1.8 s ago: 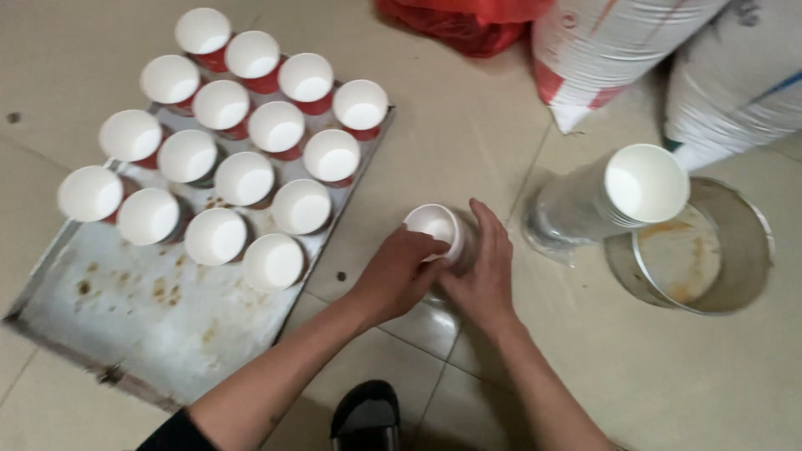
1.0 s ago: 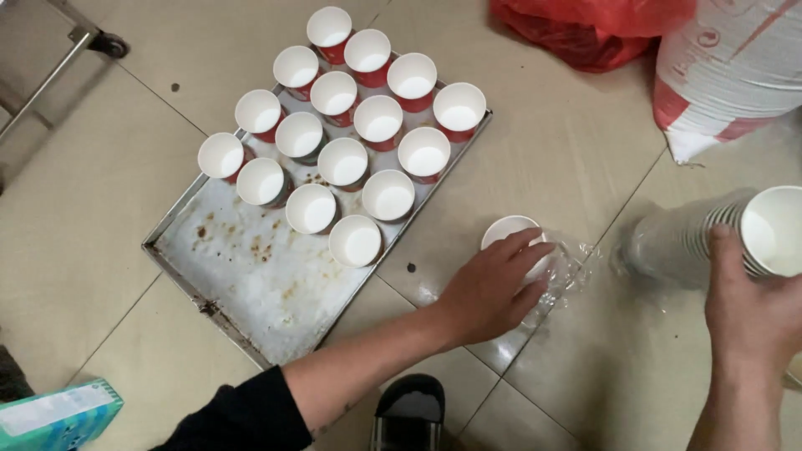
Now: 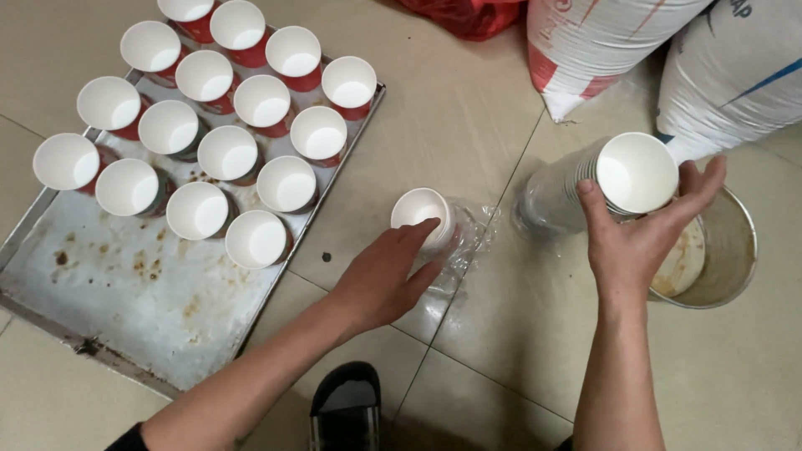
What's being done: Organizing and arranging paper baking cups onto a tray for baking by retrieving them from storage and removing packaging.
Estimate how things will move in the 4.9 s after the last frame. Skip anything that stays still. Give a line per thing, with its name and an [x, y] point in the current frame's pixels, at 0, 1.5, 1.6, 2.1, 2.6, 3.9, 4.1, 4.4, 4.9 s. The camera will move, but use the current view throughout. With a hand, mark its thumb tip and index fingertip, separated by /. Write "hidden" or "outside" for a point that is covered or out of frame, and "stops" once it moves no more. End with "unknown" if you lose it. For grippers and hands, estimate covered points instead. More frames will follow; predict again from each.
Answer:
short stack of red paper cups: [427, 222] [459, 165] [459, 167] [484, 193] [513, 199] [520, 94] [535, 77] [573, 96] [611, 113]
tall sleeved stack of paper cups: [589, 188] [485, 235] [491, 224] [501, 246] [535, 244] [565, 190] [568, 186] [565, 195] [565, 204]
clear plastic wrapper: [464, 244] [519, 207] [528, 200] [533, 210] [568, 219] [626, 125] [640, 124] [655, 138] [663, 162]
left hand: [435, 270]/[434, 223] [463, 228]/[499, 174] [470, 233]/[499, 195] [551, 217]/[558, 118] [530, 275]/[584, 136] [549, 135]/outside [562, 121]/outside [603, 139]/[609, 4] [624, 162]/[670, 31]
right hand: [583, 178]/[716, 163] [470, 244]/[484, 203] [471, 244]/[500, 190] [472, 249]/[491, 213] [478, 229]/[529, 166] [611, 209]/[652, 95] [573, 212]/[653, 92] [541, 207]/[626, 146] [552, 209]/[601, 170]

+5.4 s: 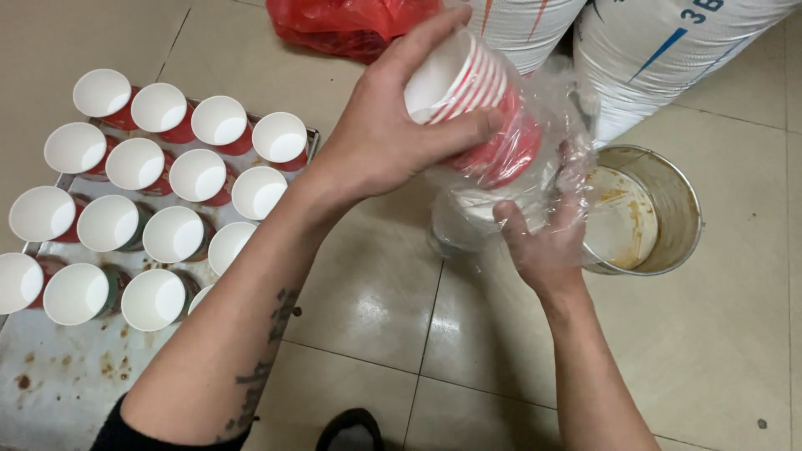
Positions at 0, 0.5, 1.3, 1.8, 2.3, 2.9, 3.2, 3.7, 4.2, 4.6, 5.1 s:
short stack of red paper cups: [474, 110] [347, 192] [319, 188] [378, 211] [498, 138] [492, 169] [490, 184] [490, 184] [490, 184] [517, 171] [506, 197]
tall sleeved stack of paper cups: [482, 213] [469, 218] [469, 218] [469, 218] [469, 218] [469, 218] [469, 218] [469, 218] [466, 219] [500, 206] [495, 229]
clear plastic wrapper: [545, 138] [436, 144] [412, 132] [492, 128] [676, 175] [438, 100] [325, 202] [420, 253] [390, 247] [418, 249] [418, 291]
left hand: [486, 129]/[458, 19] [255, 162]/[306, 110] [263, 178]/[264, 121] [388, 253]/[332, 128] [521, 200]/[533, 62] [410, 108]/outside [314, 166]/[298, 94] [430, 185]/[438, 184] [420, 170]/[419, 180] [452, 159]/[457, 166] [441, 182]/[449, 187]
right hand: [497, 204]/[564, 145] [429, 213]/[432, 182] [409, 164]/[388, 182] [482, 118]/[470, 115] [798, 148]/outside [537, 111]/[509, 39] [579, 187]/[574, 188] [527, 205]/[515, 210] [545, 176]/[540, 186] [584, 167]/[578, 166] [587, 186]/[586, 157]

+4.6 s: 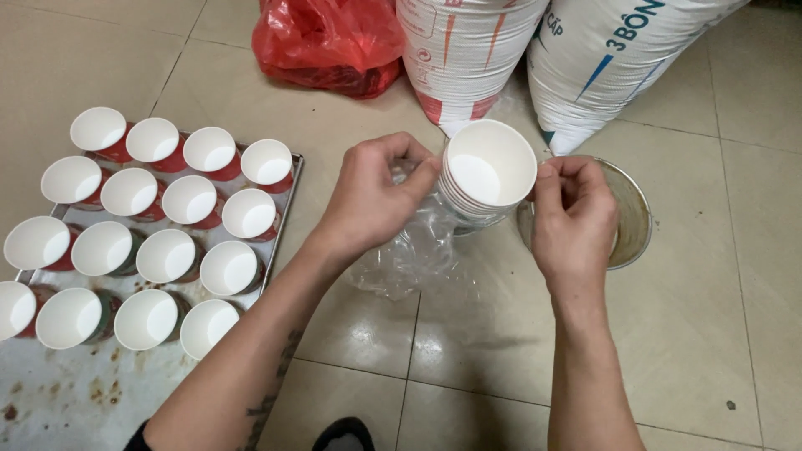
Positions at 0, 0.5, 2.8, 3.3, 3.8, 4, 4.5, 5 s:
short stack of red paper cups: [486, 172] [479, 194] outside hidden hidden hidden hidden hidden
tall sleeved stack of paper cups: [474, 200] [469, 222] outside outside hidden hidden hidden hidden
clear plastic wrapper: [407, 251] [410, 288] outside outside outside hidden outside outside
left hand: [431, 168]/[437, 174] [423, 188]/[431, 193] unknown
right hand: [547, 168]/[542, 167] [551, 184]/[548, 159] outside unknown

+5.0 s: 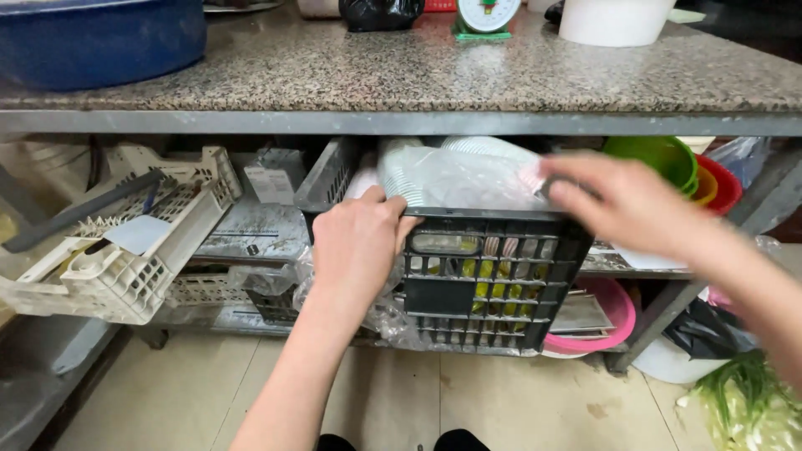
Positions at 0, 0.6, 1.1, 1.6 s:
clear plastic wrapper: [370, 307] [373, 307] [421, 262] [422, 309]
black plastic crate: [451, 238] [456, 247] [450, 204] [453, 204]
left hand: [411, 218]/[395, 218] [399, 228]/[390, 217] [421, 180]/[392, 178] [391, 247]/[393, 245]
right hand: [552, 208]/[537, 168] [499, 288]/[503, 241] [492, 279]/[492, 215] [455, 301]/[454, 269]

